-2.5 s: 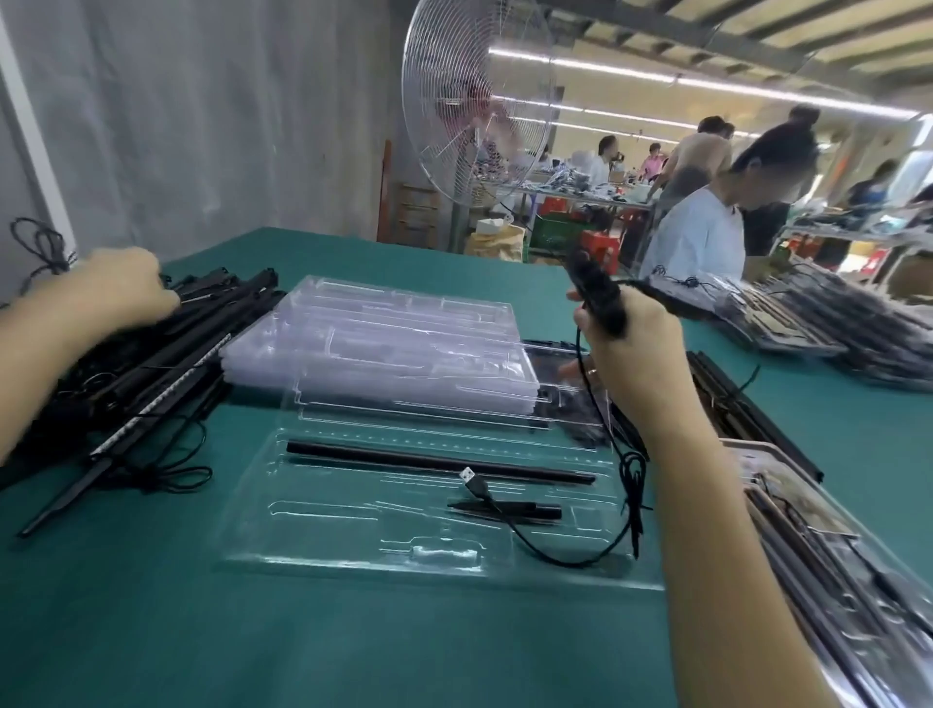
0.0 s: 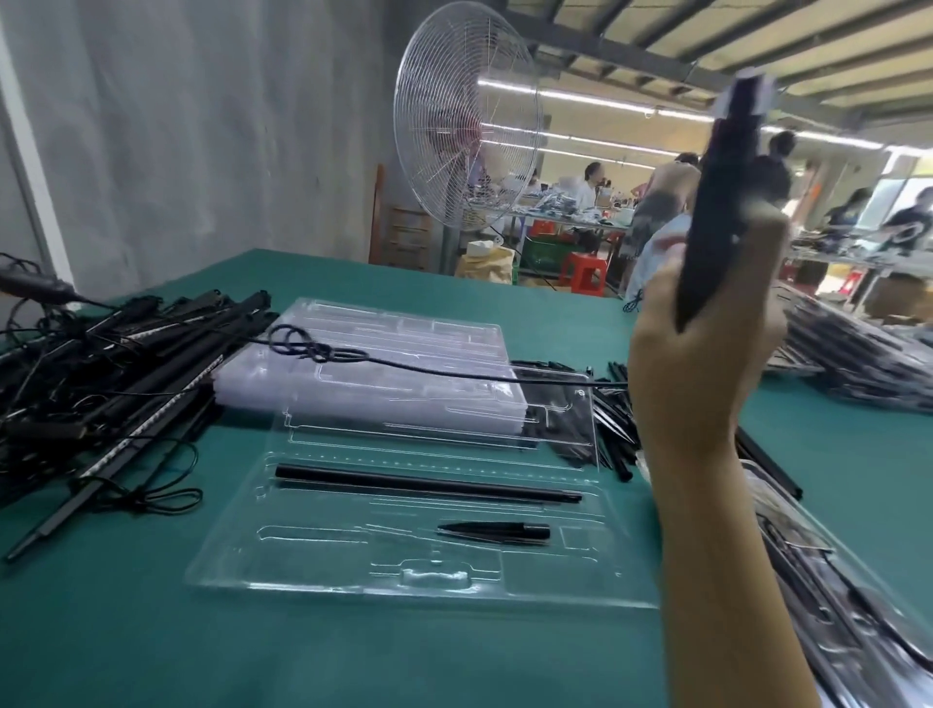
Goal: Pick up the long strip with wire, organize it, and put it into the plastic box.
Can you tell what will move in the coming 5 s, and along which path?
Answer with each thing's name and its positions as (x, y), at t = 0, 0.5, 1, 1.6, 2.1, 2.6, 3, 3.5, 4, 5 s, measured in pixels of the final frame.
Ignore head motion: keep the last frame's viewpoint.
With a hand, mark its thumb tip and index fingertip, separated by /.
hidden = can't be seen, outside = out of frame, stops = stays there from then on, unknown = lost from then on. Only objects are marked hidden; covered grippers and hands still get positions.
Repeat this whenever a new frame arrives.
black folding LED light strip with cable: hidden hidden hidden (551, 479) (495, 461) (464, 446) (455, 512) (460, 522) (431, 512) (422, 512)

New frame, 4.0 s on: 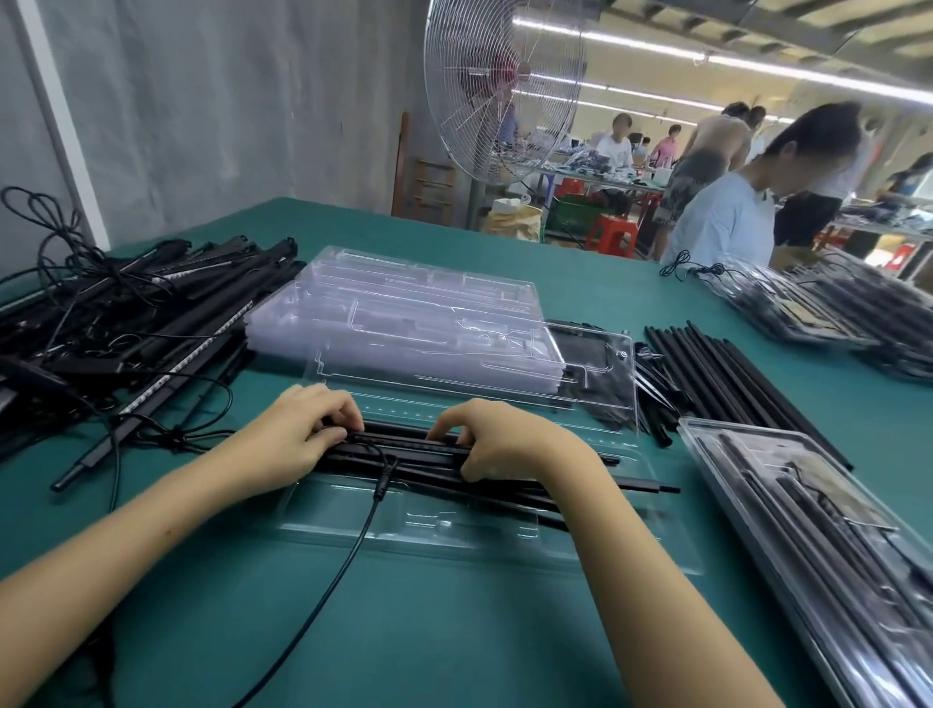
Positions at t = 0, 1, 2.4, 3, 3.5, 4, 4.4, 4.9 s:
black folding LED light strip with cable: (466, 467) (458, 466) (459, 466) (444, 463) (443, 467) (446, 464) (444, 461) (461, 473)
left hand: (344, 429)/(359, 434) (358, 449)/(349, 443) (347, 444)/(369, 424) (350, 440)/(373, 426) (365, 447)/(374, 427) (365, 446)/(377, 422) (367, 438)/(376, 421) (367, 438)/(376, 419)
right hand: (468, 466)/(423, 433) (467, 473)/(483, 448) (616, 473)/(619, 461) (522, 469)/(516, 453) (512, 494)/(515, 444) (507, 489)/(516, 443) (510, 487)/(523, 435) (299, 591)/(353, 602)

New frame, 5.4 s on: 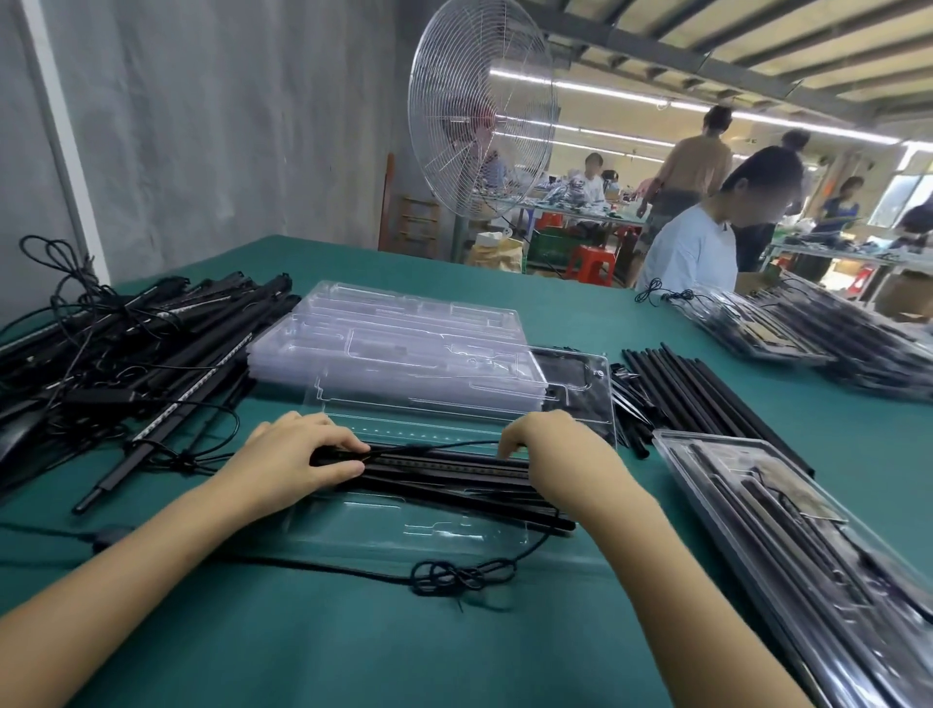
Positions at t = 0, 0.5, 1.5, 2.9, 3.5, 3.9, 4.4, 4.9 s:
left hand: (366, 458)/(373, 444) (364, 457)/(373, 444) (369, 457)/(376, 453) (371, 472)/(417, 471) (381, 474)/(419, 473) (395, 457)/(417, 480) (394, 465)/(417, 474) (406, 547)/(425, 470)
right hand: (551, 450)/(495, 444) (386, 590)/(406, 534) (490, 487)/(474, 488) (370, 635)/(398, 584) (472, 613)/(488, 602) (572, 518)/(590, 517) (618, 501)/(640, 501) (648, 490)/(624, 477)

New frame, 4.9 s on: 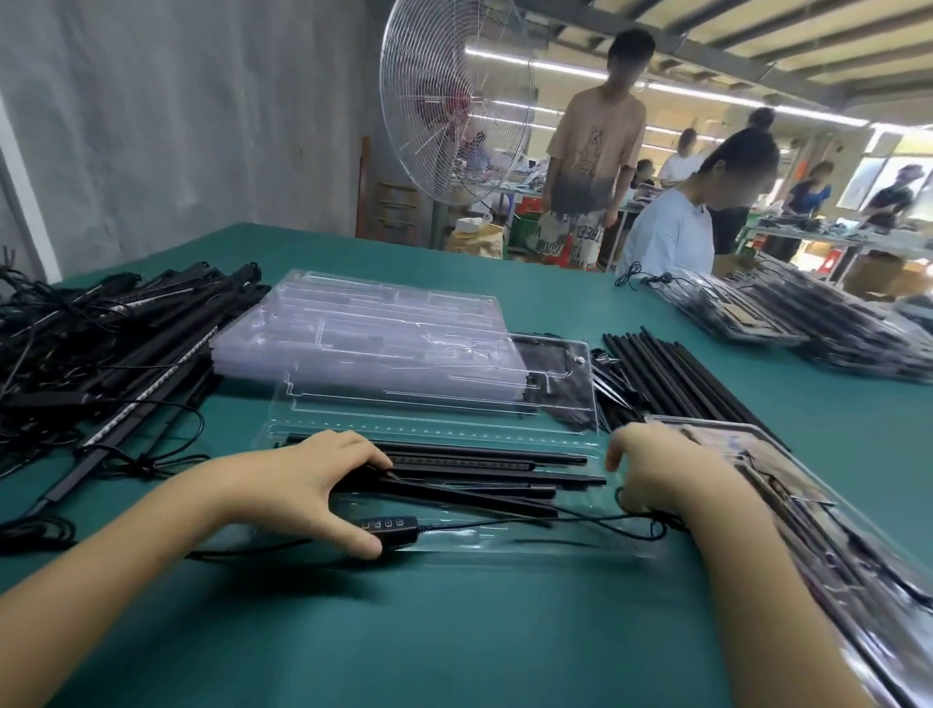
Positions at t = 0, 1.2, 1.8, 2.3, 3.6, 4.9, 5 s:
black folding LED light strip with cable: (442, 476) (424, 470) stops
left hand: (383, 548)/(403, 465) (423, 512)/(397, 473) (430, 518)/(396, 470) (431, 515)/(397, 469) (430, 514)/(396, 470) (468, 493)/(502, 491) (470, 492)/(504, 488)
right hand: (630, 478)/(606, 465) (441, 530)/(432, 513) (437, 532)/(429, 511) (623, 467)/(587, 426) (622, 497)/(636, 486) (668, 490)/(653, 480) (662, 486)/(651, 476)

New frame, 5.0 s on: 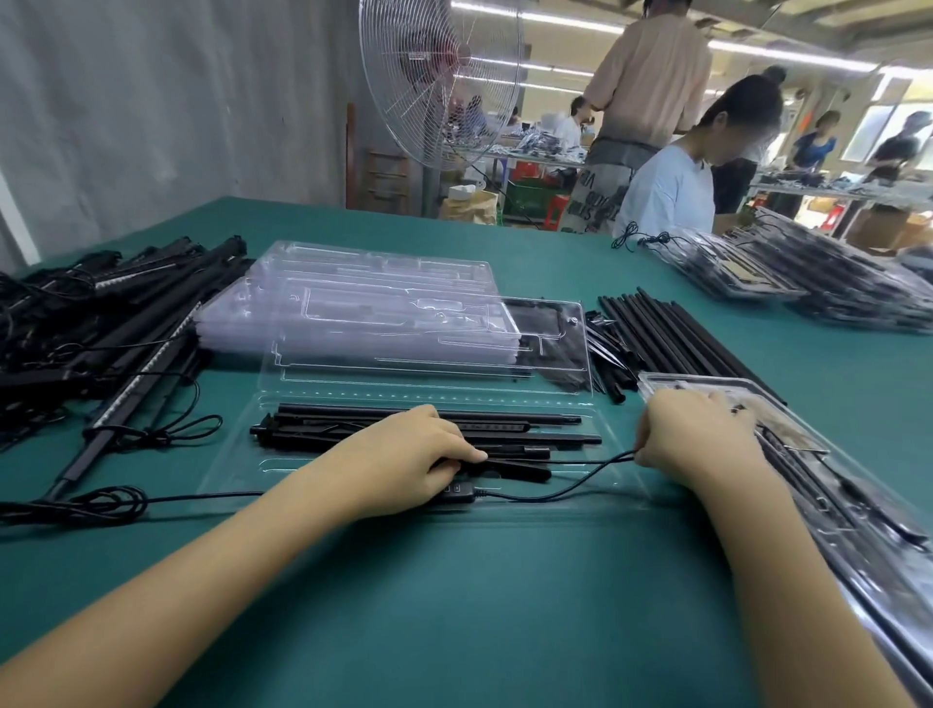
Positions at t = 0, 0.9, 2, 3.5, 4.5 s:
left hand: (462, 453)/(497, 448) (493, 475)/(505, 447) (503, 473)/(520, 439) (523, 535)/(537, 460) (501, 512)/(515, 464)
right hand: (655, 440)/(644, 431) (537, 393)/(529, 413) (499, 429)/(550, 440) (543, 495)/(534, 469) (551, 499)/(548, 474)

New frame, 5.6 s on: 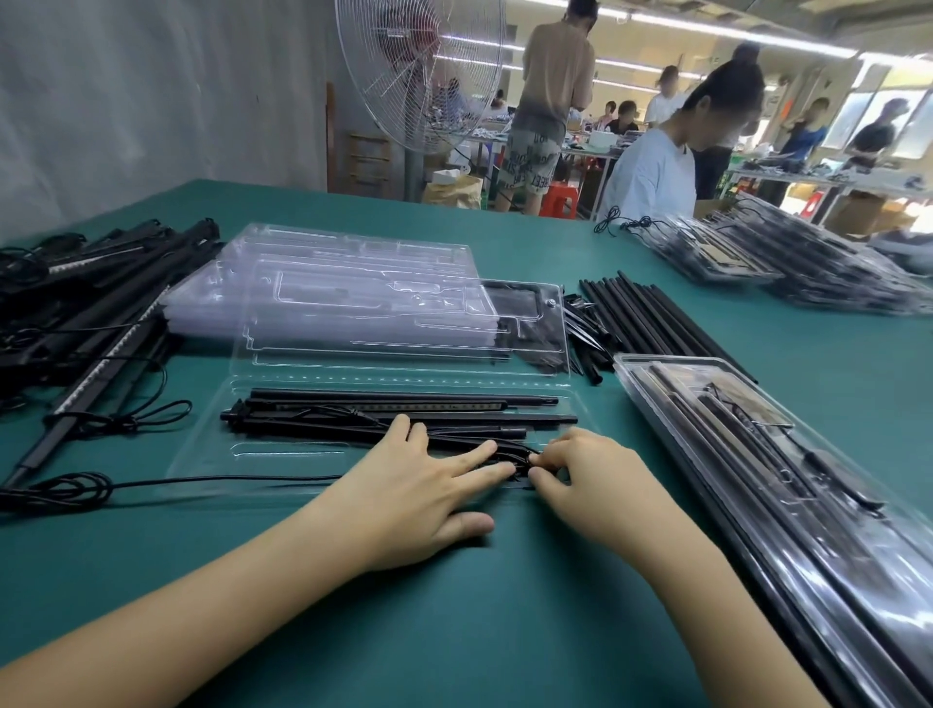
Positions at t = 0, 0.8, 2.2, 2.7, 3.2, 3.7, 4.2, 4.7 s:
left hand: (500, 516)/(520, 447) (500, 537)/(523, 458) (509, 528)/(512, 452) (543, 541)/(508, 501) (546, 538)/(532, 495) (557, 511)/(538, 456) (551, 511)/(529, 452) (570, 521)/(531, 453)
right hand: (524, 455)/(520, 457) (571, 461)/(520, 453) (522, 466)/(547, 460) (533, 456)/(536, 454) (595, 463)/(551, 475) (592, 349)/(572, 333) (602, 291)/(559, 329) (555, 402)/(575, 419)

